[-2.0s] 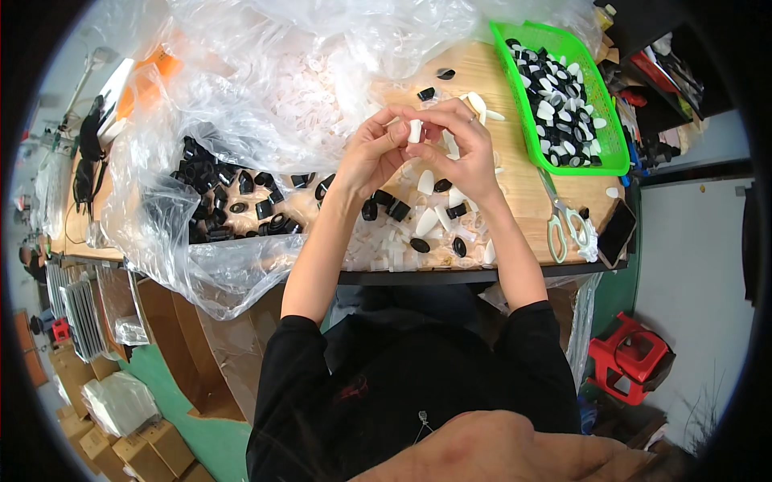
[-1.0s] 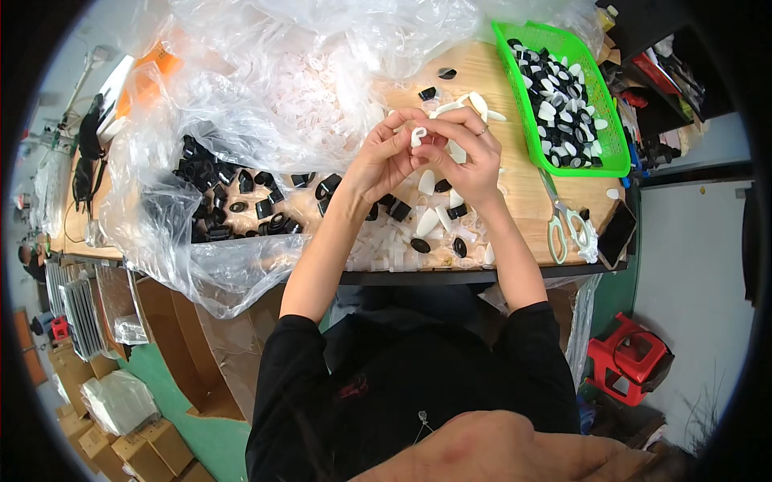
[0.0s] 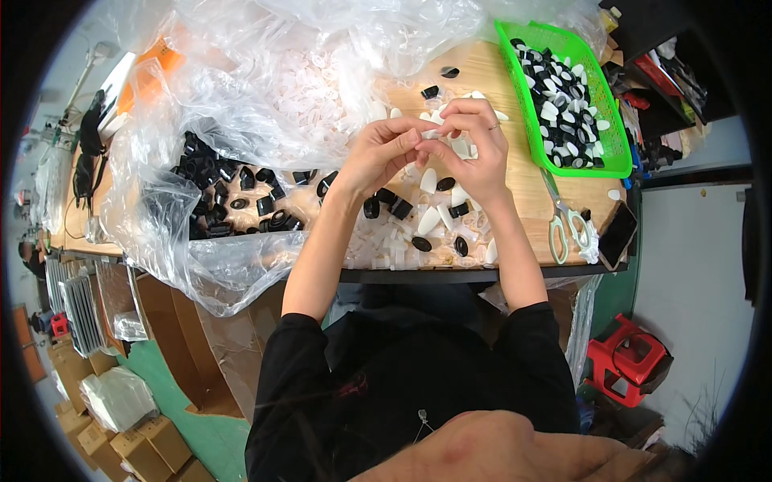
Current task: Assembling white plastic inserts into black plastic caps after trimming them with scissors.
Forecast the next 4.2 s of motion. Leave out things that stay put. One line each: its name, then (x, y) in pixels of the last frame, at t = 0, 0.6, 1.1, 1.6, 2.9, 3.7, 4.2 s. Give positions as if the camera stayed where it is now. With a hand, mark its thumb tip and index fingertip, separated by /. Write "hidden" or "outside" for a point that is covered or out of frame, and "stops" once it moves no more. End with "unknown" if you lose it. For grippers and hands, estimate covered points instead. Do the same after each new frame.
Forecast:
white plastic insert: (429, 134) (422, 129) (441, 102) (439, 106) (425, 115) (431, 116) (415, 117)
black oval cap: (386, 195) (386, 195) (396, 154) (409, 108) (410, 112) (420, 116) (427, 111)
left hand: (416, 129)/(436, 125) (411, 118)/(428, 121) (389, 190)/(392, 182) (412, 127)/(410, 99) (405, 121)/(412, 100) (406, 124)/(414, 102) (407, 126)/(407, 115)
right hand: (419, 142)/(440, 129) (426, 143)/(429, 130) (450, 110)/(452, 105) (448, 116)/(455, 106) (425, 128)/(438, 113) (421, 132)/(432, 116) (430, 127)/(430, 115)

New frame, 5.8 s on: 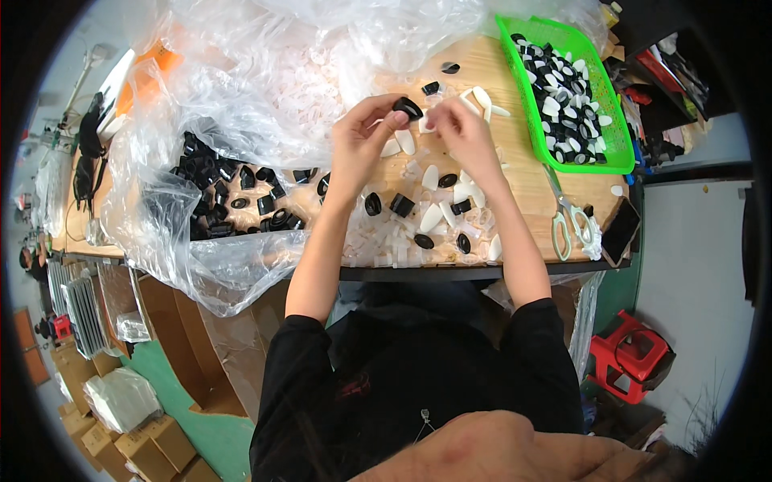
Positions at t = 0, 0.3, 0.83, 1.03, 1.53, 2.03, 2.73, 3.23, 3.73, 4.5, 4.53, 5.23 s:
white plastic insert: hidden (404, 106) hidden hidden hidden hidden hidden (415, 121) hidden hidden hidden hidden
black oval cap: (408, 108) (404, 106) (418, 116) (416, 118) (281, 86) (293, 82) (401, 123) (415, 121) (425, 128) (456, 102) (482, 94) hidden
clear plastic ring: hidden hidden hidden hidden hidden hidden (425, 126) (433, 124) (430, 127) (455, 101) (481, 93) hidden
left hand: (409, 122)/(410, 108) (399, 117)/(397, 94) (416, 128)/(413, 106) (413, 128)/(412, 105) (279, 94)/(274, 85) (282, 89)/(280, 82) (394, 122)/(398, 115) (406, 134)/(411, 115) (426, 139)/(429, 122) (400, 117)/(406, 110) (391, 115)/(396, 109) (335, 201)/(343, 190)
right hand: (434, 113)/(430, 119) (437, 119)/(435, 118) (435, 124)/(431, 117) (432, 126)/(428, 119) (366, 123)/(358, 117) (301, 137)/(306, 122) (430, 131)/(423, 128) (433, 130)/(440, 124) (426, 136)/(432, 123) (463, 110)/(465, 102) (487, 104)/(490, 96) (423, 144)/(422, 136)

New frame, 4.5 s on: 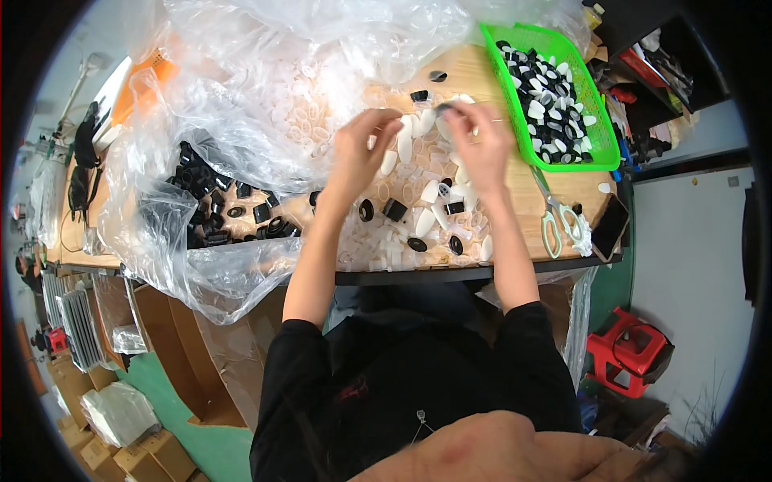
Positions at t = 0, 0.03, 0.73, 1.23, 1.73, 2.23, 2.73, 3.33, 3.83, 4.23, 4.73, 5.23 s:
black oval cap: (445, 110) (469, 101) hidden hidden hidden hidden hidden hidden hidden hidden hidden hidden
black oval cap: hidden hidden (342, 187) (394, 146) (381, 143) (397, 141) (380, 140) (381, 145) (386, 150) (368, 131) (370, 135) (372, 136)
white plastic insert: hidden hidden hidden hidden (399, 147) (408, 156) (419, 137) (413, 141) (414, 154) (415, 141) stops
clear plastic ring: (444, 108) (468, 100) hidden hidden hidden hidden hidden hidden hidden hidden hidden hidden
left hand: (392, 125)/(397, 118) (384, 123)/(388, 118) (330, 208)/(338, 196) (384, 145)/(383, 140) (377, 138)/(379, 146) (387, 136)/(387, 138) (379, 140)/(380, 136) (407, 141)/(409, 147) (412, 150)/(416, 156) (411, 146)/(403, 137) (408, 151)/(404, 143) (407, 153)/(404, 146)
right hand: (452, 116)/(453, 109) (475, 110)/(478, 102) (414, 151)/(413, 143) (406, 156)/(417, 146) (410, 158)/(414, 145) (410, 165)/(411, 152) (418, 142)/(422, 137) (411, 155)/(423, 147) (425, 157)/(420, 140) (421, 150)/(422, 146) stops

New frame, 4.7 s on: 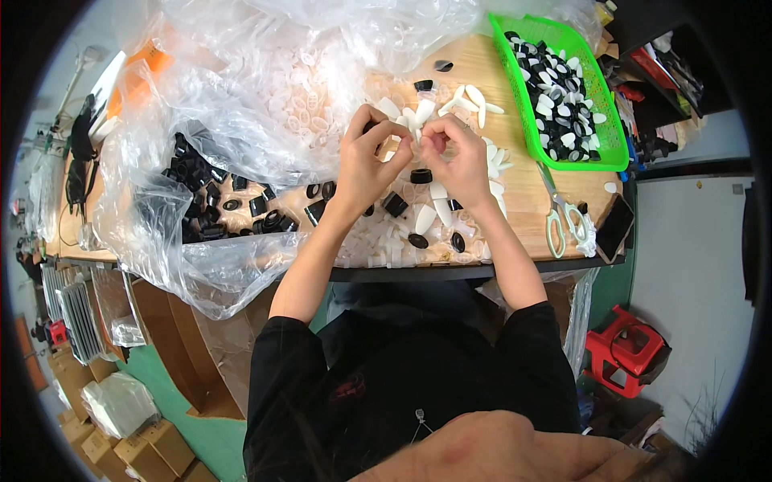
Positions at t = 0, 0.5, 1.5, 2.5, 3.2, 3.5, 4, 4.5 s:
black oval cap: (369, 127) (371, 127) (364, 126) (389, 119) (410, 126) (414, 126) (421, 117) (413, 120)
white plastic insert: (416, 136) (415, 139) (412, 137) (428, 116) (426, 124) (430, 123) (436, 116) (429, 121)
left hand: (409, 144)/(405, 135) (408, 146)/(405, 139) (405, 142)/(399, 136) (388, 119)/(387, 96) (396, 126)/(408, 112) (404, 131)/(414, 112) (407, 130)/(406, 108) (407, 132)/(398, 116)
right hand: (422, 143)/(427, 139) (420, 147)/(424, 141) (420, 144)/(426, 133) (444, 125)/(443, 115) (431, 133)/(440, 125) (432, 133)/(442, 126) (429, 132)/(435, 118) (428, 130)/(429, 119)

